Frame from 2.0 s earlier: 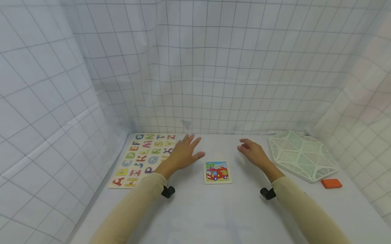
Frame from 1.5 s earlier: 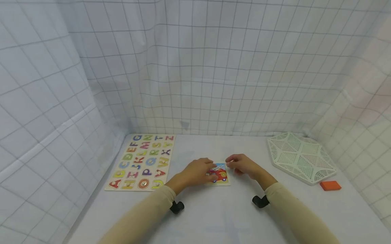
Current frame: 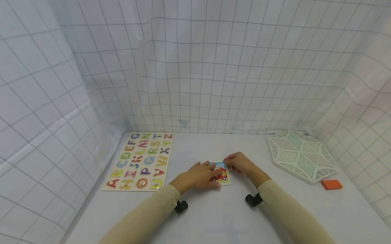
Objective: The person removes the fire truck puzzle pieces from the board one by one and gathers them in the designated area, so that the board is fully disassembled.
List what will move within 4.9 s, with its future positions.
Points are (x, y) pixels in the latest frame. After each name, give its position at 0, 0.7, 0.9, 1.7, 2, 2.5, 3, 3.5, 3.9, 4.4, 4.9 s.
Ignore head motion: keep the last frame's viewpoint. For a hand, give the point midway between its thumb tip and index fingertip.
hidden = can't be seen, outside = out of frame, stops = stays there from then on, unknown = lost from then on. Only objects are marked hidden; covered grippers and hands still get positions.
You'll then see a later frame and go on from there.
blue sky corner puzzle piece: (222, 165) (222, 165) (222, 164) (244, 161) (257, 165) stops
blue and green sky edge puzzle piece: (217, 165) (217, 165) (217, 165) (217, 165) (217, 165) (217, 165) (217, 165) (217, 165) (215, 165) (214, 163) (246, 159)
right hand: (218, 163) (217, 163) (217, 163) (240, 159) (252, 163) (254, 164) (236, 159) (212, 162) (212, 164) (212, 164) (244, 158)

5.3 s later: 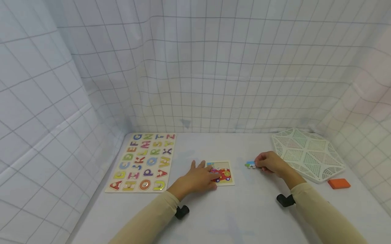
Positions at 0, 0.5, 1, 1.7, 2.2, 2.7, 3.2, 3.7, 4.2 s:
left hand: (213, 181) (212, 180) (207, 173) (204, 170) unknown
right hand: (248, 164) (248, 159) (224, 157) (206, 167) stops

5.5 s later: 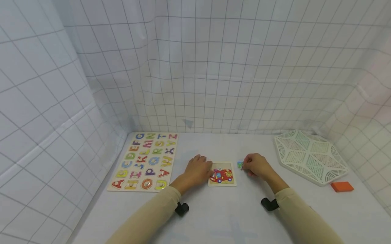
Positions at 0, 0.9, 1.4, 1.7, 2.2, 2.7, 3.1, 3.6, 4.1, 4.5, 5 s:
red and yellow truck rear puzzle piece: (229, 174) (228, 174) (228, 173) (228, 172) (229, 172) (250, 166) (268, 177) stops
left hand: (206, 168) (217, 185) (216, 187) (217, 188) (218, 187) (219, 188) (218, 188) (217, 189) (215, 189) (211, 189) unknown
right hand: (237, 166) (223, 172) (223, 170) (223, 170) (223, 170) (246, 164) (264, 173) (259, 171) (232, 168) (216, 170) (216, 170)

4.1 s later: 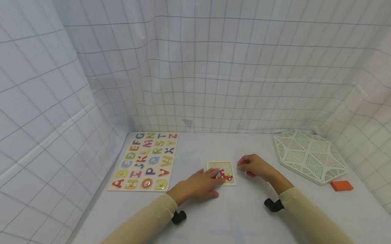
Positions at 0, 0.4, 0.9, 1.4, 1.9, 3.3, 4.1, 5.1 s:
red and blue truck window puzzle piece: (222, 174) (221, 173) (220, 173) (221, 173) (220, 173) (257, 176) stops
right hand: (232, 168) (216, 170) (216, 169) (215, 167) (215, 168) (251, 172) (247, 168) (210, 171)

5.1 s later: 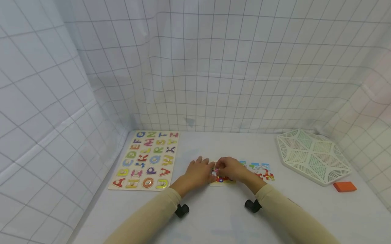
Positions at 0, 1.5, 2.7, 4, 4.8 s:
pink and white truck windshield puzzle piece: (215, 172) (249, 175) hidden hidden (249, 177)
rear wheel corner puzzle piece: (231, 179) (231, 179) (231, 179) (247, 176) (274, 190)
left hand: (209, 171) (209, 173) (216, 182) (216, 186) (215, 185)
right hand: (211, 171) (244, 171) (224, 176) (242, 171) (266, 183)

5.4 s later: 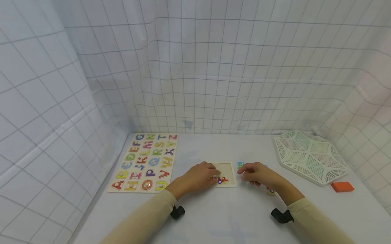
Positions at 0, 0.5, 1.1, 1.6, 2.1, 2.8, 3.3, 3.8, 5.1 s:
front wheel edge puzzle piece: (222, 181) (221, 181) (221, 180) (239, 176) (259, 187) stops
red truck bumper corner puzzle piece: (215, 180) (215, 180) (215, 180) (215, 180) (215, 180) (215, 180) (215, 180) (214, 180) (247, 182)
right hand: (233, 176) (219, 178) (219, 179) (236, 174) (255, 183) (253, 183) (228, 174) (211, 178) (241, 181)

